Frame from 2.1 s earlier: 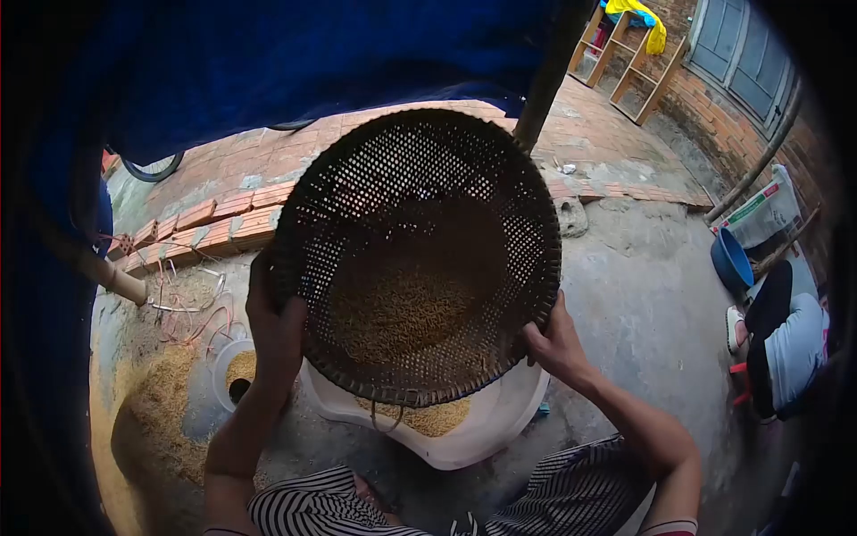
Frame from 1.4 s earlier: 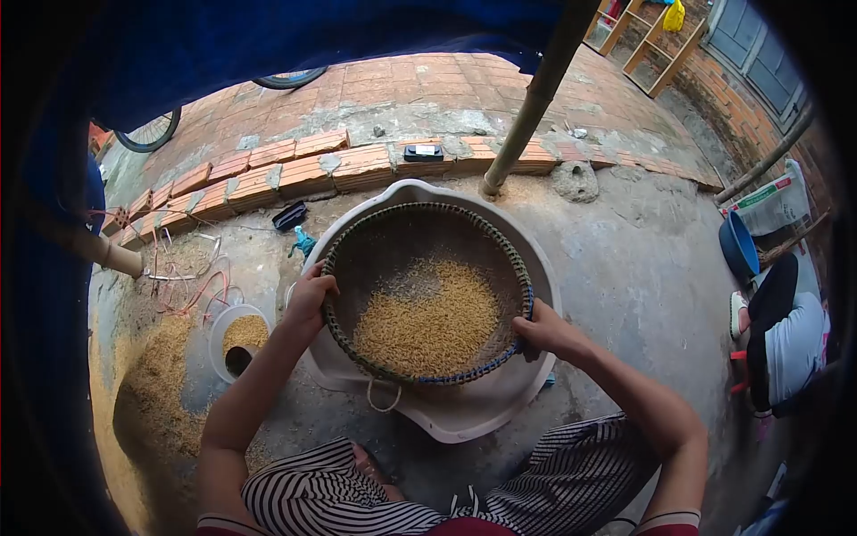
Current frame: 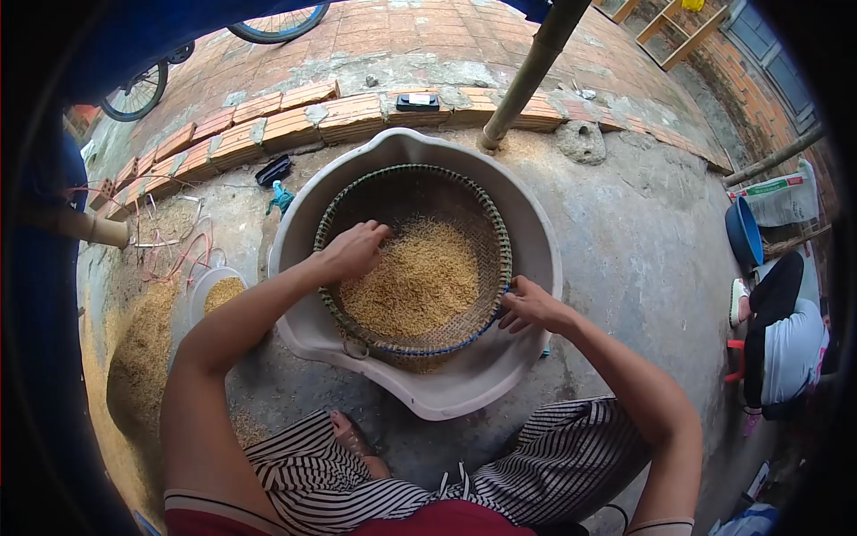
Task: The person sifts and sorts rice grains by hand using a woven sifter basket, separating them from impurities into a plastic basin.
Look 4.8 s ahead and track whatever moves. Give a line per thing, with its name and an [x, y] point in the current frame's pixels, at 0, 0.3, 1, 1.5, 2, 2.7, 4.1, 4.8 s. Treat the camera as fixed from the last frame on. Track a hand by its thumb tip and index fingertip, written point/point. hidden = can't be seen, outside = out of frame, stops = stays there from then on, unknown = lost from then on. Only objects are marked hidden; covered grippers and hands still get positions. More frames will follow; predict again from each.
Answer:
metal tin can: [218, 328] [218, 328] [218, 328] [201, 310] [407, 239] [450, 261] [396, 240] [396, 240]
left hand: [372, 256]/[385, 235] [382, 306]/[389, 290] [229, 265]/[231, 258] [190, 302]/[199, 292] [393, 239]/[394, 207] [383, 336]/[387, 271] [368, 292]/[375, 257] [381, 313]/[391, 290]
right hand: [502, 296]/[507, 296] [490, 309]/[501, 294] [402, 279]/[406, 266] [384, 267]/[387, 256] [418, 267]/[434, 229] [443, 275]/[439, 253] [453, 265]/[459, 248] [430, 300]/[433, 283]

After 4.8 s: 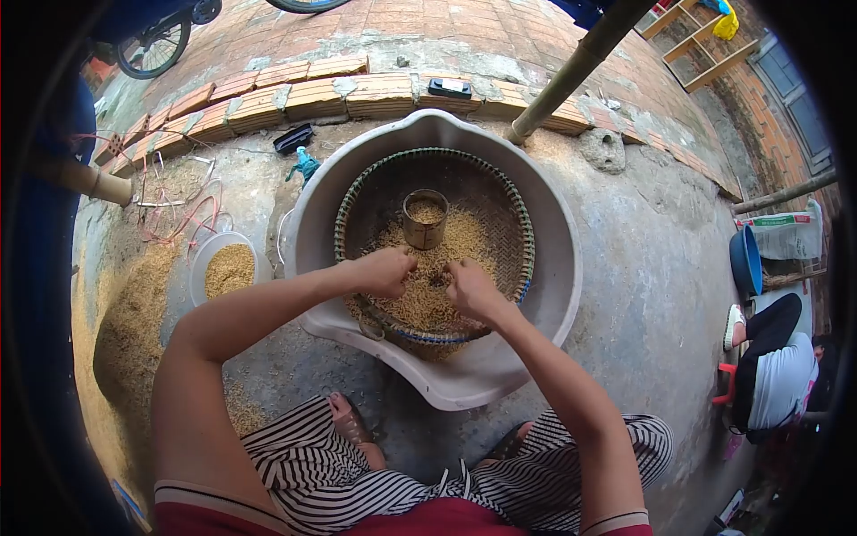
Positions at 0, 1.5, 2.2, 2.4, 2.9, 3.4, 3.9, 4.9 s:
metal tin can: [424, 220] [424, 234] [434, 246] stops
left hand: [399, 295]/[411, 273] [409, 222]/[418, 211] [391, 318]/[401, 279] [408, 321]/[406, 294] [430, 261]/[436, 249] [390, 276]/[399, 244] [401, 301]/[412, 269] [392, 270]/[388, 246]
right hand: [451, 287]/[454, 270] [462, 259]/[465, 229] [451, 292]/[453, 280] [428, 303]/[431, 288] [450, 256]/[439, 254] [450, 277]/[461, 246] [442, 298]/[454, 270] [467, 272]/[469, 266]

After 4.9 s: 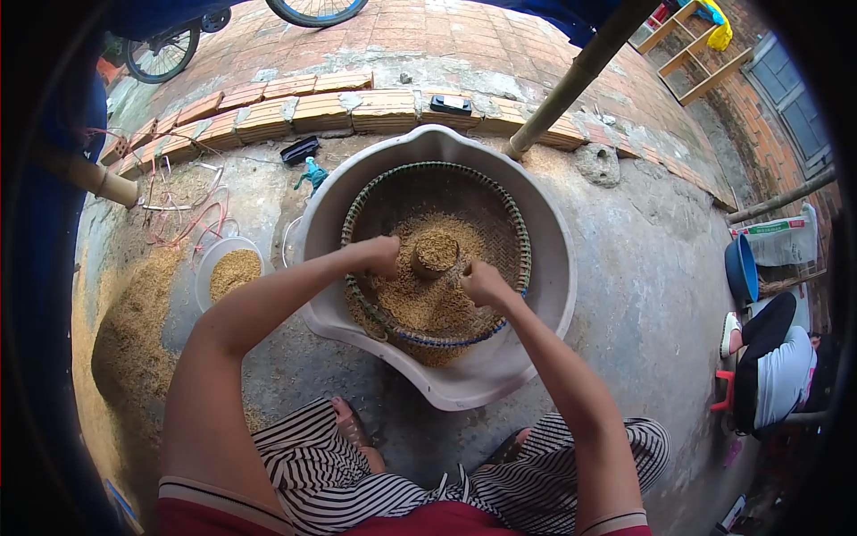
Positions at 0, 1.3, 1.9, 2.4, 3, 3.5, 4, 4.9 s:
metal tin can: [434, 255] [434, 255] [437, 252] [434, 228] [224, 263] [203, 282] [206, 239] [524, 276]
left hand: [395, 277]/[391, 254] [440, 293]/[446, 221] [444, 281]/[425, 208] [444, 254]/[432, 201] [214, 270]/[215, 235] [194, 259]/[213, 273] [182, 215]/[216, 223] [363, 240]/[347, 218]
right hand: [467, 279]/[469, 274] [532, 311]/[523, 295] [527, 303]/[517, 288] [508, 299]/[498, 282] [466, 276]/[457, 265] [462, 273]/[456, 260] [489, 267]/[481, 256] [540, 270]/[552, 246]

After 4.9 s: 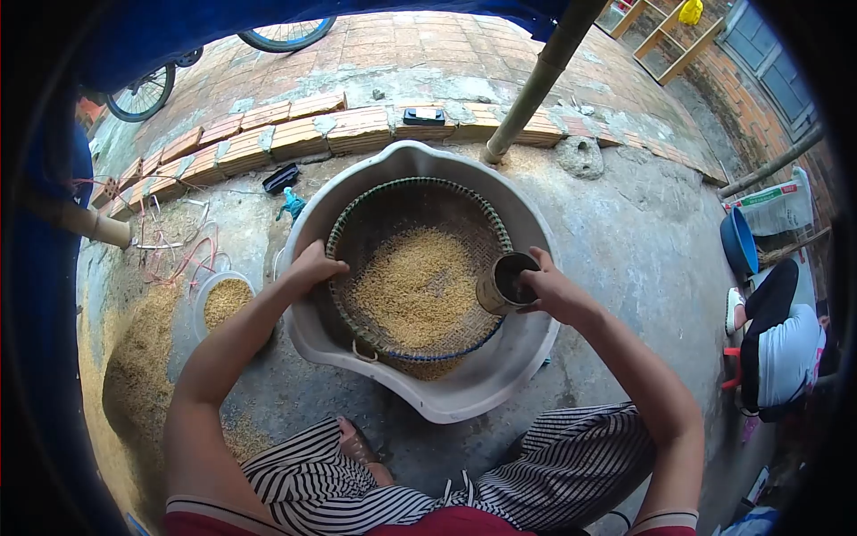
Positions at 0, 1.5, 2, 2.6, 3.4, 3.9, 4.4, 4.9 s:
round woven sifter basket: [419, 268] [451, 239] [409, 191] [417, 243] [417, 244] [417, 244] [434, 247] [448, 255]
metal tin can: [508, 283] [515, 277] [526, 283] [471, 273] [430, 294] [448, 271] [442, 226] [455, 217]
left hand: [345, 264]/[328, 244] [389, 242]/[378, 190] [325, 201]/[333, 199] [343, 239]/[330, 212] [407, 322]/[407, 291] [369, 227]/[356, 191] [342, 242]/[337, 229] [446, 364]/[447, 368]
right hand: [520, 277]/[533, 250] [526, 274]/[513, 261] [545, 265]/[529, 273] [476, 284]/[497, 239] [426, 306]/[445, 270] [452, 275]/[451, 272] [458, 223]/[446, 228] [473, 204]/[458, 209]

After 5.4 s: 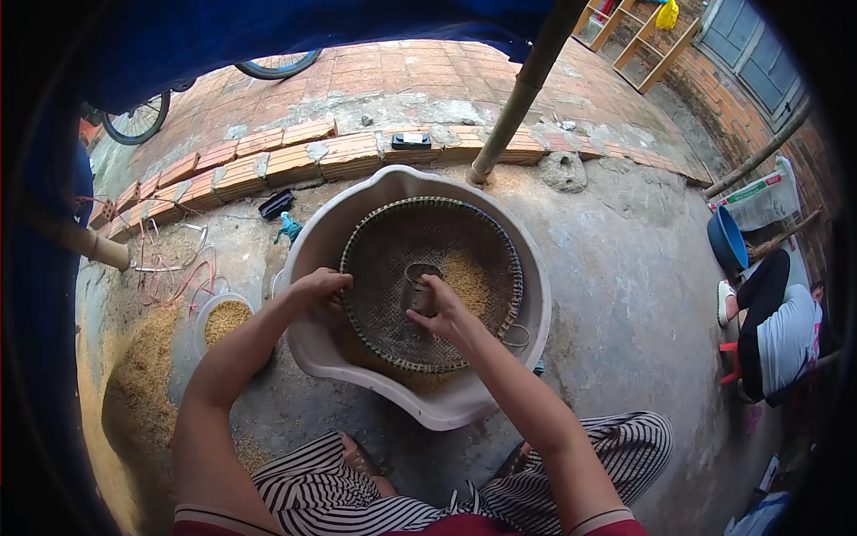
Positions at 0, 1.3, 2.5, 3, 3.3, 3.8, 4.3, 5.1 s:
round woven sifter basket: [431, 284] [393, 219] [427, 300] [428, 261] [423, 220] [395, 217] [409, 274] [404, 267]
metal tin can: [422, 289] [418, 256] [450, 226] [451, 263] [444, 226] [435, 237] [438, 241] [457, 255]
left hand: [353, 285]/[349, 288] [350, 289]/[357, 286] [340, 299]/[349, 310] [364, 300]/[356, 289] [360, 292]/[344, 260] [329, 280]/[308, 245] [332, 278]/[336, 289] [339, 257]/[336, 217]
right hand: [425, 275]/[422, 279] [435, 237]/[425, 242] [479, 206]/[467, 211] [464, 239]/[456, 251] [459, 202]/[444, 212] [443, 215]/[438, 223] [455, 227]/[447, 229] [471, 240]/[469, 240]

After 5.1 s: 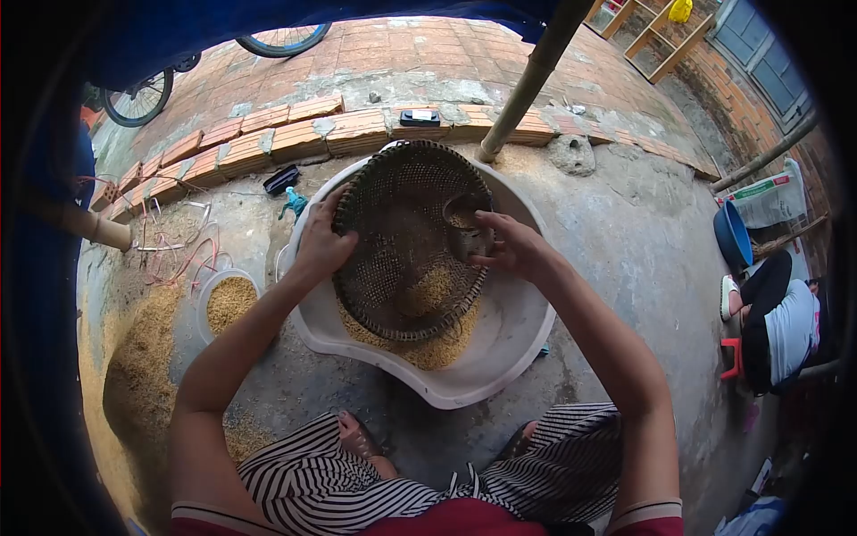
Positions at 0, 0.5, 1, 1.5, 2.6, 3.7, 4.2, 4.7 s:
round woven sifter basket: [412, 241] [407, 135] [470, 230] [437, 161] [407, 255] [439, 271] [442, 274] [459, 184]
metal tin can: [467, 229] [463, 268] [448, 258] [437, 250] [431, 220] [263, 207] [220, 309] [201, 303]
left hand: [347, 229]/[344, 188] [294, 154]/[289, 94] [391, 273]/[399, 234] [330, 191]/[341, 142] [366, 244]/[340, 182] [295, 211]/[266, 170] [226, 325]/[211, 288] [320, 230]/[297, 177]
right hand: [482, 214]/[479, 215] [471, 256]/[464, 254] [450, 223]/[442, 223] [437, 255]/[432, 243] [444, 212]/[444, 207] [523, 259]/[519, 259] [524, 269]/[521, 269] [559, 207]/[557, 180]

